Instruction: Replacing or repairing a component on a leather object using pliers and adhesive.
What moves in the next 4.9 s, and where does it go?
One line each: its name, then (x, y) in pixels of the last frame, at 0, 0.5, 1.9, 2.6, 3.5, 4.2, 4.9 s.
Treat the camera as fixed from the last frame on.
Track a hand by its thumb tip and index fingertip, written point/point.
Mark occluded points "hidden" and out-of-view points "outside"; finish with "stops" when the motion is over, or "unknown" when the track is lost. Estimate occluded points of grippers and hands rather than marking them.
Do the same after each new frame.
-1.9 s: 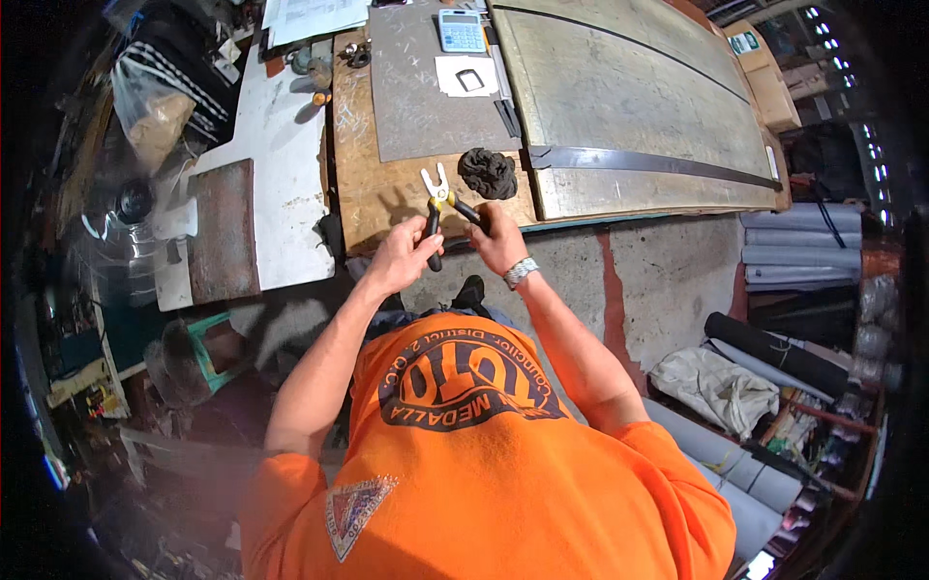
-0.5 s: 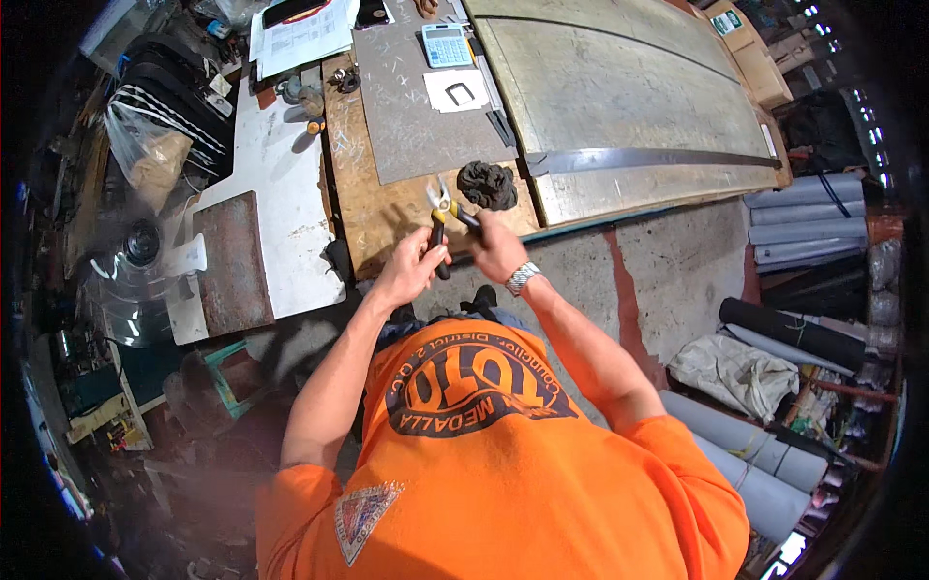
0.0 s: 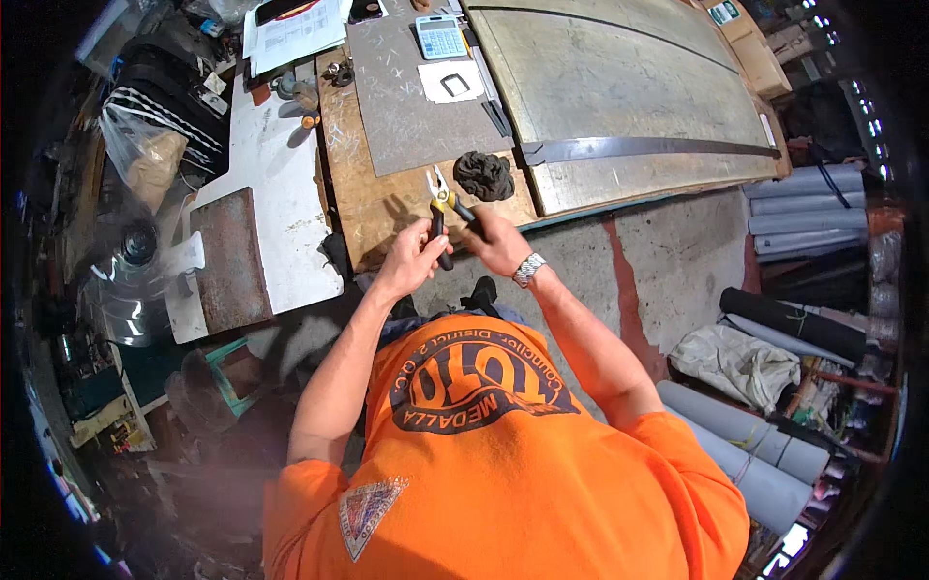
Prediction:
pliers with black and yellow handles: (443, 202) (446, 204) (441, 195) (438, 192) (427, 179) (409, 177) (420, 178)
left hand: (443, 239)/(444, 239) (447, 243)/(450, 243) (452, 229)/(453, 224) (448, 228)/(446, 224) (437, 224)/(438, 216) stops
right hand: (460, 237)/(472, 232) (473, 232)/(471, 210) (472, 231)/(476, 209) (461, 221)/(469, 207) (462, 195)/(469, 181) (442, 210)/(450, 192) (454, 194)/(462, 180)

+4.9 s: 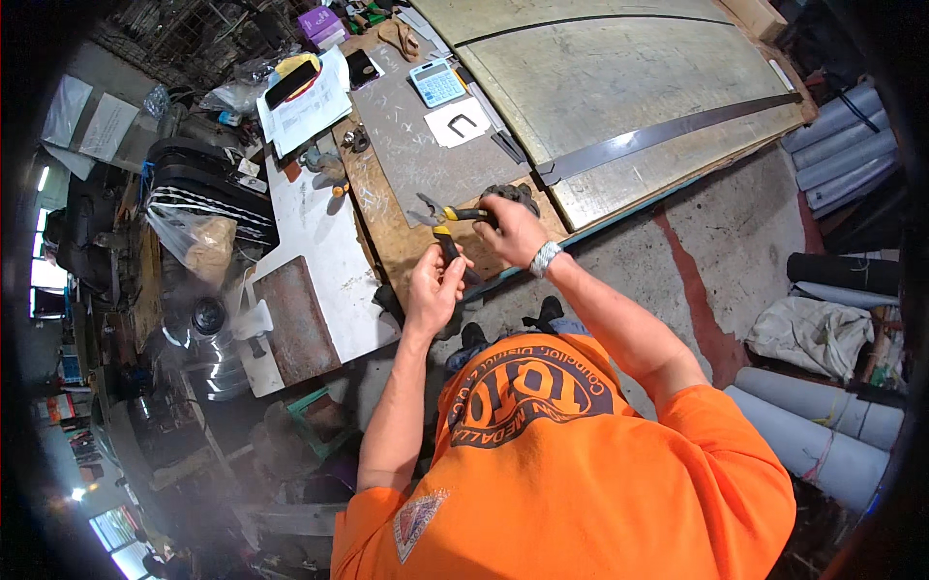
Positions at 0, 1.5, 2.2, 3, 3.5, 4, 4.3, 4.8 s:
pliers with black and yellow handles: (443, 222) (452, 246) (464, 239) (442, 251) (427, 257) (424, 252) (432, 251) (438, 249)
left hand: (461, 258)/(460, 250) (469, 281)/(468, 273) (478, 278)/(475, 271) (454, 284)/(458, 283) (440, 288)/(446, 279) (438, 284)/(444, 276) (442, 284)/(448, 278) (447, 286)/(454, 281)
right hand: (478, 229)/(483, 214) (477, 269)/(478, 251) (485, 265)/(485, 249) (478, 265)/(482, 250) (465, 274)/(458, 254) (455, 277)/(448, 256) (474, 266)/(461, 243) (475, 258)/(475, 242)

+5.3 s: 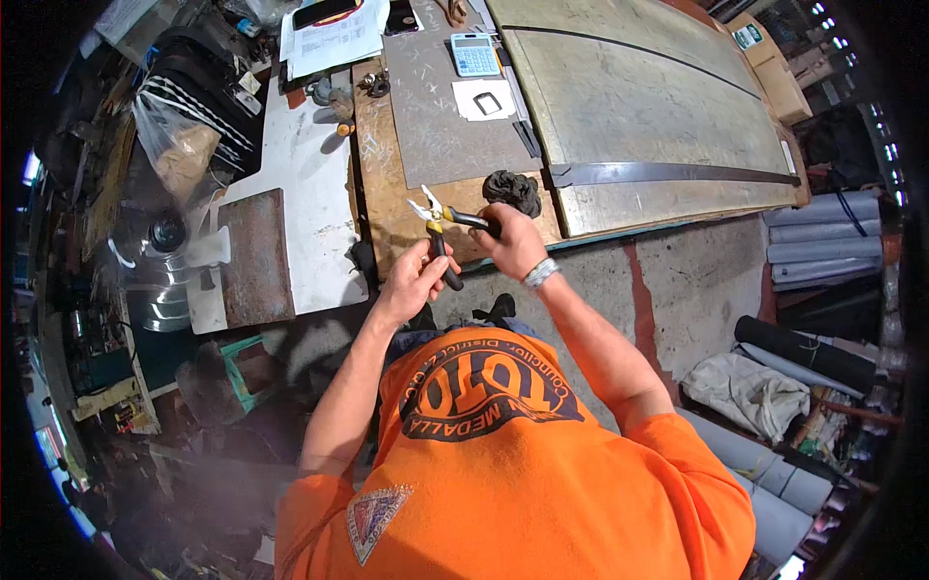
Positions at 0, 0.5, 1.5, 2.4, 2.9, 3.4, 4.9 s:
pliers with black and yellow handles: (438, 217) (445, 213) (444, 226) (429, 227) (440, 226) (440, 221) (448, 143)
dark crumpled rag: (511, 193) (511, 193) (504, 187) (448, 222) (482, 212) (522, 190) (522, 190)
left hand: (446, 255)/(451, 252) (441, 248)/(445, 251) (431, 245)/(420, 225) (439, 247)/(429, 244) (438, 248)/(429, 244) (426, 234)/(413, 226) (451, 164)/(448, 179)
right hand: (478, 232)/(486, 223) (472, 245)/(485, 240) (502, 205)/(509, 180) (463, 232)/(450, 222) (494, 226)/(483, 214) (495, 242)/(493, 208) (462, 178)/(467, 190)

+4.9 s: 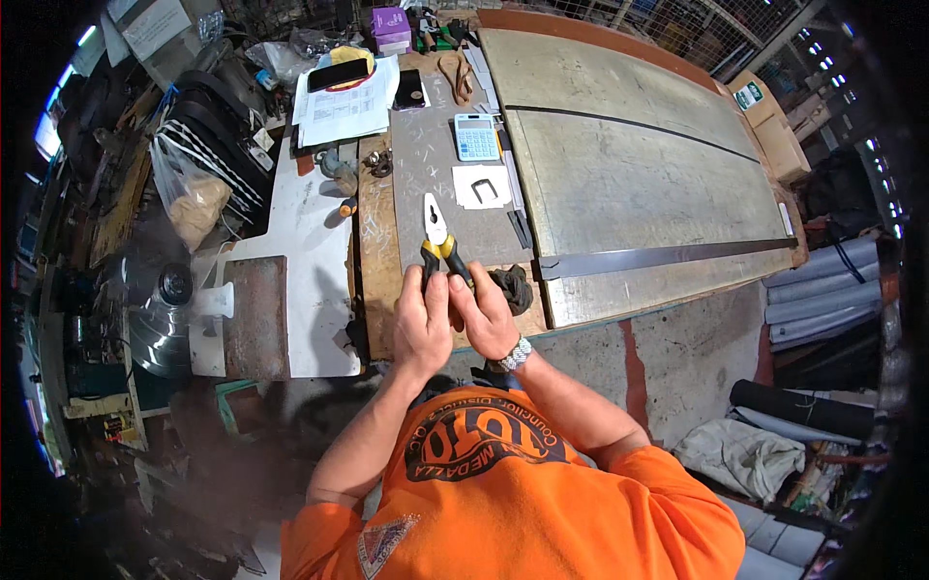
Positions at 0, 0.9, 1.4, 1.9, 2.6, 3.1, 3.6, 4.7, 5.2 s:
pliers with black and yellow handles: (440, 248) (468, 266) (462, 276) (471, 277) (461, 281) (438, 292) (418, 300) (471, 271) (473, 282)
left hand: (440, 272)/(437, 283) (455, 296)/(453, 311) (462, 302)/(456, 318) (460, 311)/(448, 328) (448, 310)/(437, 325) (424, 319)/(416, 329) (401, 331)/(393, 341) (445, 286)/(463, 321) (442, 293)/(449, 336)
right hand: (451, 283)/(456, 291) (480, 286)/(481, 301) (474, 294)/(471, 308) (486, 300)/(483, 318) (471, 303)/(469, 321) (455, 307)/(454, 326) (434, 315)/(438, 335) (480, 291)/(479, 310) (490, 303)/(496, 324)

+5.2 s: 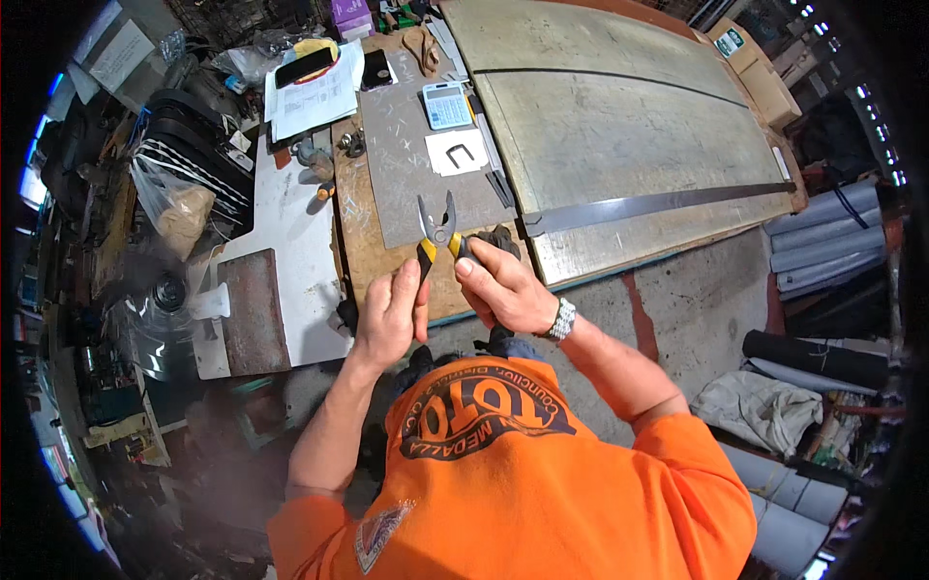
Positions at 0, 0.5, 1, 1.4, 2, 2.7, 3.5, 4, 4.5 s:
pliers with black and yellow handles: (441, 244) (432, 226) (436, 217) (437, 222) (437, 220) (432, 216) (395, 226) (386, 230) (388, 232)
left hand: (411, 259)/(426, 302) (409, 248)/(434, 280) (409, 241)/(427, 272) (406, 236)/(423, 263) (409, 238)/(424, 260) (410, 244)/(415, 271) (385, 265)/(407, 283) (382, 269)/(395, 280) (394, 266)/(395, 276)
right hand: (460, 262)/(471, 284) (446, 241)/(445, 258) (451, 236)/(449, 259) (454, 231)/(462, 252) (450, 232)/(458, 247) (450, 244)/(455, 231) (454, 242)/(454, 222) (441, 242)/(448, 214) (431, 237)/(435, 219)

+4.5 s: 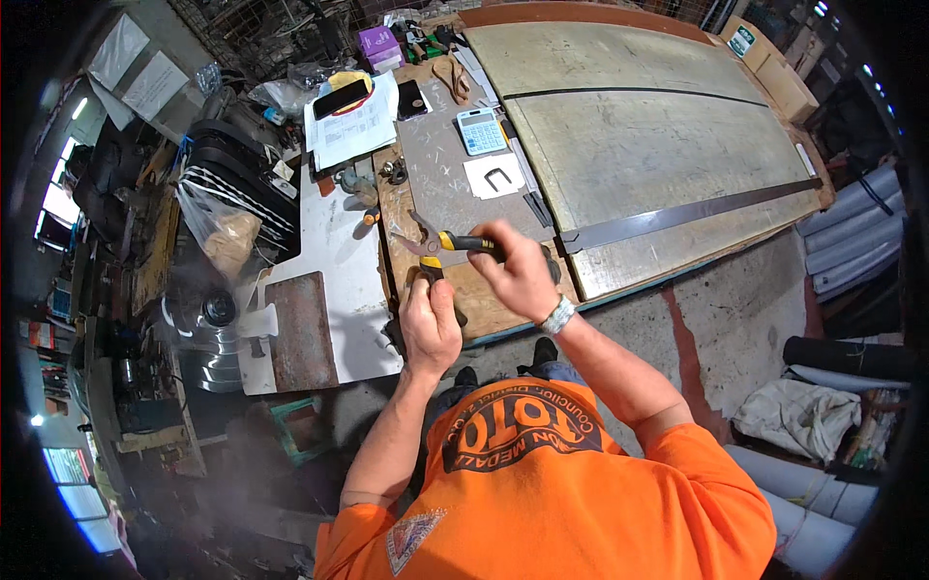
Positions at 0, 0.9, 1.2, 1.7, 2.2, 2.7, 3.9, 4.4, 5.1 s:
pliers with black and yellow handles: (436, 251) (436, 254) (433, 253) (432, 256) (442, 260) (438, 262) (468, 280) (469, 293) (464, 297)
dark crumpled rag: (549, 267) (549, 267) (549, 267) (549, 267) (549, 267) (549, 267) (549, 267) (513, 270) (459, 291)
left hand: (443, 282)/(443, 292) (439, 284)/(441, 296) (435, 283)/(441, 297) (432, 282)/(441, 297) (440, 285)/(444, 296) (440, 287)/(437, 294) (460, 293)/(457, 317) (462, 297)/(442, 293) (459, 303)/(439, 287)
right hand: (475, 255)/(478, 238) (475, 258)/(477, 244) (471, 268)/(474, 254) (460, 287)/(460, 268) (465, 290)/(468, 271) (464, 290)/(462, 274) (485, 310)/(497, 305) (532, 279)/(532, 260) (491, 288)/(484, 274)

